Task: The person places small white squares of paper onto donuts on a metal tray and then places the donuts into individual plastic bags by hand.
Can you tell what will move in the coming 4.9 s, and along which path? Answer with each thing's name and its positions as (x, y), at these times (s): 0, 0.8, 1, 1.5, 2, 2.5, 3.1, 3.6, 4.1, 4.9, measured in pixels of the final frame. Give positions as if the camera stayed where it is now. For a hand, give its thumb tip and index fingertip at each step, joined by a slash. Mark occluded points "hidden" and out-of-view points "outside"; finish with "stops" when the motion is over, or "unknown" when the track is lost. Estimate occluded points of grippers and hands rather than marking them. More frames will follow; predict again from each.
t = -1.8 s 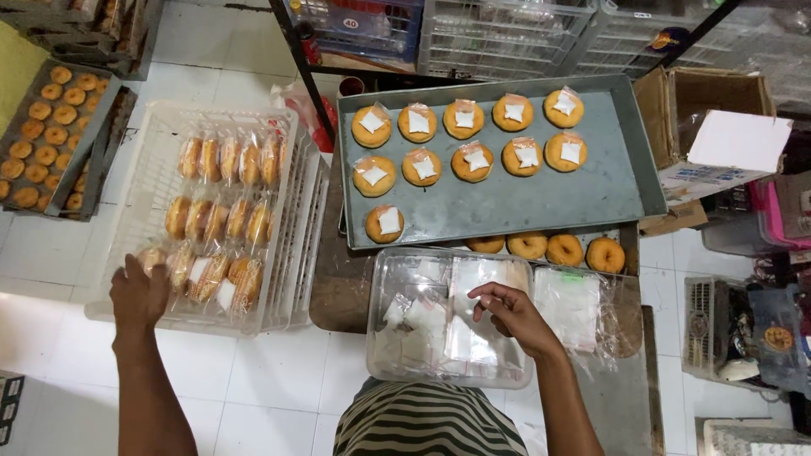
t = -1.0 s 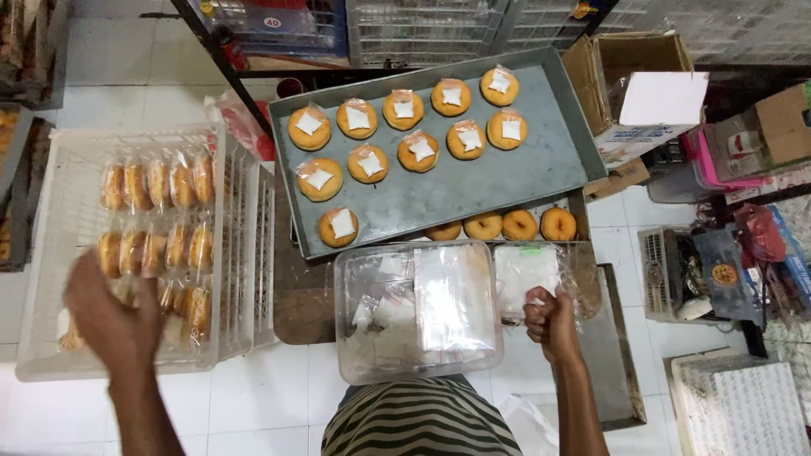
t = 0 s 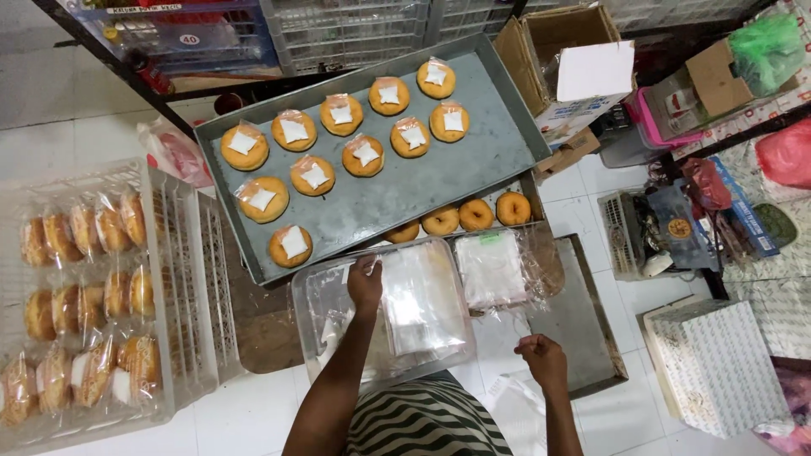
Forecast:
donut with white square: (290, 246) (290, 246) (290, 246) (290, 246) (290, 246) (290, 246) (290, 246) (290, 246) (286, 251) (325, 230)
clear plastic bag: hidden hidden (371, 296) (361, 307) (357, 336) (350, 345) (345, 351) (347, 345) (347, 346) (343, 341)
left hand: (379, 263)/(374, 258) (385, 262)/(384, 261) (388, 263)/(391, 259) (373, 276)/(368, 263) (355, 300)/(352, 305) (341, 313)/(337, 314) (333, 323)/(335, 336) (324, 350)/(334, 346) (322, 355)/(330, 348) (307, 343)/(316, 338)
right hand: (523, 349)/(520, 347) (507, 354)/(510, 352) (524, 346)/(522, 346) (480, 293)/(473, 281) (345, 336)/(360, 319) (344, 324)/(337, 313) (330, 310)/(335, 316) (293, 231)/(292, 214) (283, 245)/(283, 227) (329, 232)/(324, 218)

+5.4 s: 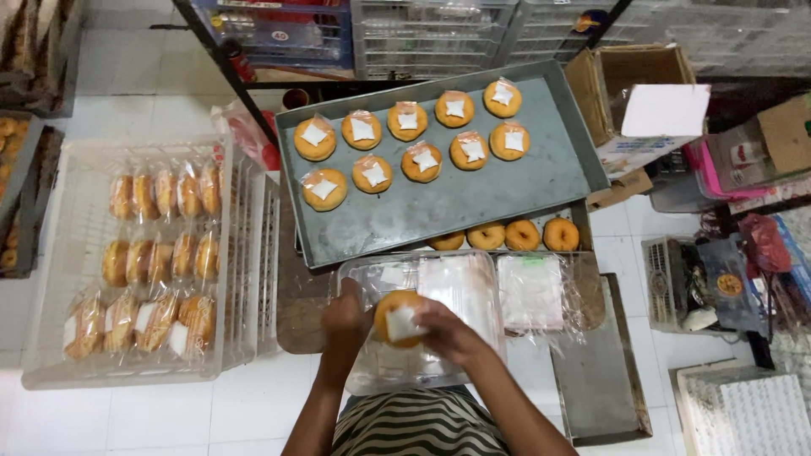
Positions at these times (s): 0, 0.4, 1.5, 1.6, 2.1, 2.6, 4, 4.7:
donut with white square: (400, 319) (404, 328) (416, 322) (415, 320) (409, 306) (412, 302) (407, 300) (413, 304)
clear plastic bag: (375, 310) (382, 306) (396, 300) (395, 302) (402, 305) (408, 302) (410, 296) (413, 293)
left hand: (380, 305)/(353, 293) (377, 302)/(367, 299) (412, 316)/(415, 307) (413, 320)/(415, 306) (423, 330)/(433, 304) (434, 331)/(442, 312) (405, 287)/(413, 275) (402, 249)/(415, 254)
right hand: (412, 318)/(397, 303) (416, 328)/(405, 314) (414, 328)/(410, 318) (416, 327)/(409, 310) (425, 322)/(415, 311) (428, 311)/(417, 312) (425, 342)/(417, 308) (421, 317)/(416, 286)

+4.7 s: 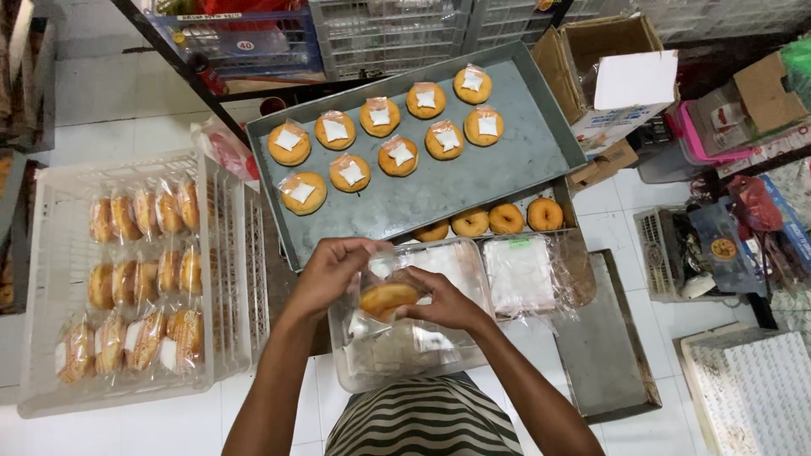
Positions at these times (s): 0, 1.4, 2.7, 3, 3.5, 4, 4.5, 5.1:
donut with white square: (388, 300) (388, 293) (387, 303) (392, 312) (394, 320) (391, 326) (377, 320) (376, 305)
clear plastic bag: (387, 290) (388, 280) (387, 290) (391, 302) (392, 309) (387, 317) (373, 312) (374, 295)
left hand: (371, 248)/(384, 251) (340, 271)/(367, 254) (347, 278)/(366, 244) (368, 285)/(386, 255) (374, 291)/(391, 264) (351, 288)/(370, 258) (322, 284)/(341, 252) (314, 275)/(340, 244)
right hand: (398, 313)/(391, 283) (421, 253)/(409, 254) (403, 259)/(398, 252) (390, 260)/(386, 254) (397, 261)/(393, 261) (445, 224)/(444, 223) (483, 227)/(452, 225) (403, 272)/(414, 299)

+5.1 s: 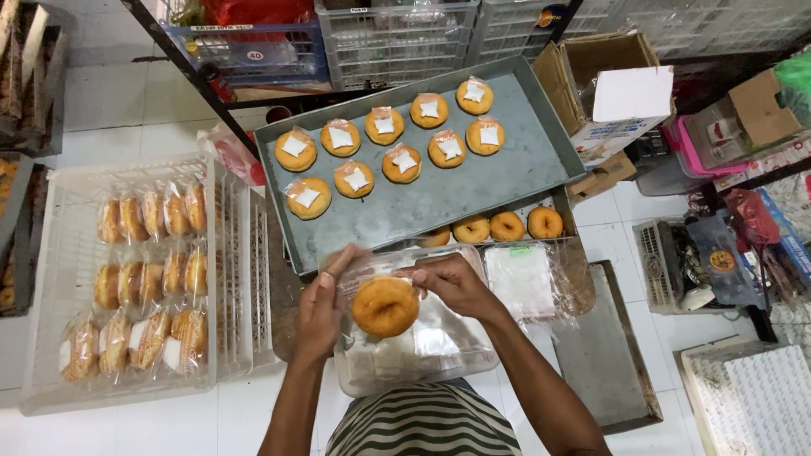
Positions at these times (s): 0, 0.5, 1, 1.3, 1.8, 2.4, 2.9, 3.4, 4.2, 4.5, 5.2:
donut with white square: (385, 307) (395, 305) (399, 311) (401, 307) (409, 309) (392, 308) (390, 309) (407, 309) (343, 320) (190, 266) (189, 262)
clear plastic bag: (384, 296) (395, 296) (397, 304) (400, 302) (406, 304) (396, 302) (392, 304) (404, 304) (343, 317) (190, 266) (188, 259)
left hand: (325, 275)/(351, 246) (356, 295)/(367, 282) (347, 307)/(358, 317) (348, 303)/(354, 318) (378, 299)/(359, 288) (401, 317)/(393, 302) (397, 314)/(391, 293) (368, 341)/(387, 279) (344, 327)/(351, 296) (190, 281)/(178, 249) (204, 260)/(187, 250)
right hand: (413, 274)/(423, 302) (422, 270)/(414, 276) (438, 273)/(433, 280) (436, 273)/(454, 289) (433, 275)/(458, 291) (427, 281)/(420, 273) (412, 283)/(416, 284) (431, 272)/(436, 273) (426, 257)/(412, 255) (442, 276)/(430, 276) (453, 291)/(439, 290)

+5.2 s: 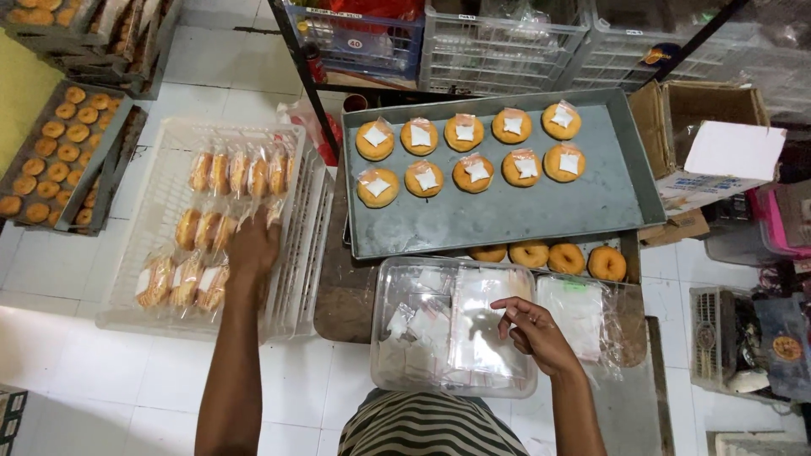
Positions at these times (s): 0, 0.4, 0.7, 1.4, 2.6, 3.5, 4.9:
clear plastic bag: hidden hidden hidden hidden (450, 296) (461, 327) (455, 333)
left hand: (276, 224)/(263, 211) (279, 225)/(247, 207) (276, 226)/(247, 210) (369, 260)/(369, 255) (472, 271)/(468, 269) (457, 298)/(462, 295) (453, 316)/(459, 301)
right hand: (509, 309)/(494, 305) (510, 311)/(494, 309) (512, 318)/(496, 314) (605, 345)/(597, 352) (609, 399)/(618, 392) (469, 304)/(472, 297) (461, 298)/(466, 299)

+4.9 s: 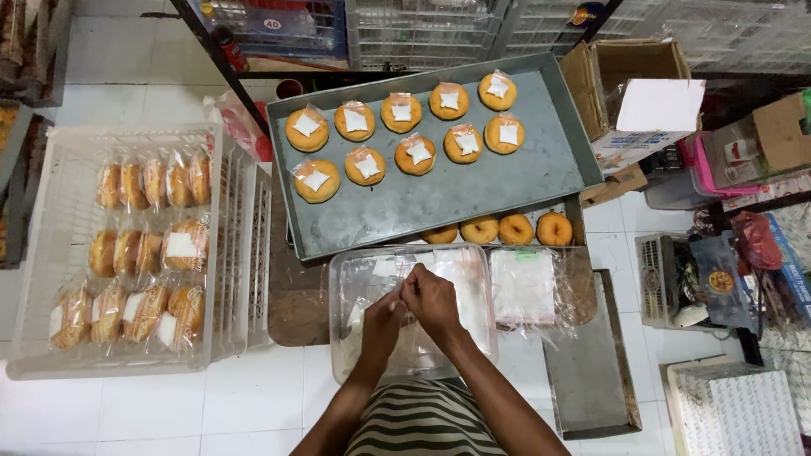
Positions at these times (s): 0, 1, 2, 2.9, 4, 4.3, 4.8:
donut with white square: (414, 155) (408, 155) (427, 166) (393, 323) (413, 322) (411, 315) (403, 311)
clear plastic bag: (405, 323) (392, 306) (385, 314) (378, 295) (389, 309) (390, 302) (394, 297)
left hand: (403, 306)/(408, 289) (377, 289)/(380, 288) (368, 298)/(366, 298) (376, 298)/(359, 278) (388, 312)/(399, 291) (398, 315)/(403, 296) (403, 315)/(405, 299)
right hand: (407, 287)/(412, 288) (401, 142)/(412, 143) (438, 169)/(432, 168) (408, 327)/(394, 307) (421, 322)/(411, 310) stops

